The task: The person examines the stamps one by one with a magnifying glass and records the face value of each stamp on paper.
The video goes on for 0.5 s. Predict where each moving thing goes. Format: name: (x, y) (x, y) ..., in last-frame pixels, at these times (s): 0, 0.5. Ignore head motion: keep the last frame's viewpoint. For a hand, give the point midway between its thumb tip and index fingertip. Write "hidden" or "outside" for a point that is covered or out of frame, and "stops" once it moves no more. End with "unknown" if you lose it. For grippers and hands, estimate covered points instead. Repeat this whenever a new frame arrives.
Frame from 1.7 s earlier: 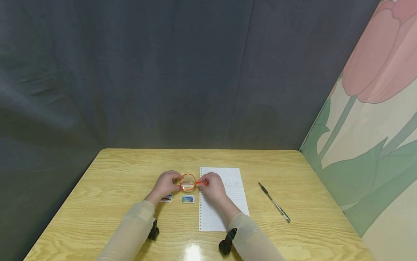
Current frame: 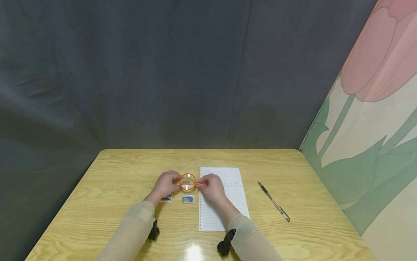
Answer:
orange magnifying glass: (188, 182) (200, 179)
right hand: (203, 186) (214, 183)

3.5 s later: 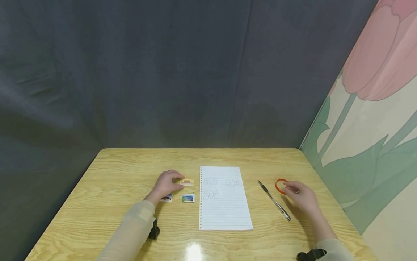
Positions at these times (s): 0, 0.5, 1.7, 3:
black ballpoint pen: (274, 201) (274, 201) (273, 199) (262, 189)
left hand: (189, 182) (189, 182) (189, 182) (212, 199)
right hand: (289, 187) (273, 190) (270, 191) (254, 182)

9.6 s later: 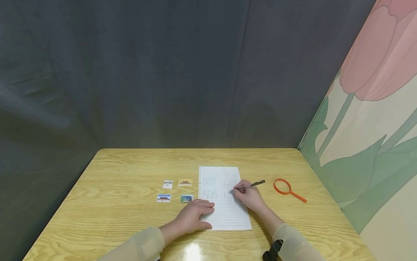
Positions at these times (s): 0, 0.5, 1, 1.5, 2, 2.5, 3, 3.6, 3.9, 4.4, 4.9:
black ballpoint pen: (247, 186) (250, 187) (252, 186) (251, 190) (254, 189) (253, 185) (254, 186) (259, 187) stops
right hand: (239, 191) (241, 191) (243, 191) (243, 195) (246, 194) (245, 190) (245, 190) (249, 190) stops

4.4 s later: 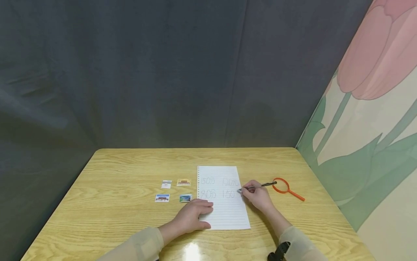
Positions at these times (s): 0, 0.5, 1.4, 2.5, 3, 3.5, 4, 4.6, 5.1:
black ballpoint pen: (257, 186) (257, 187) (256, 188) (257, 189) (262, 190) (263, 190) (258, 201) (259, 199) (267, 202)
right hand: (247, 190) (248, 191) (247, 193) (249, 194) (253, 196) (252, 192) (250, 189) (257, 183) (263, 185)

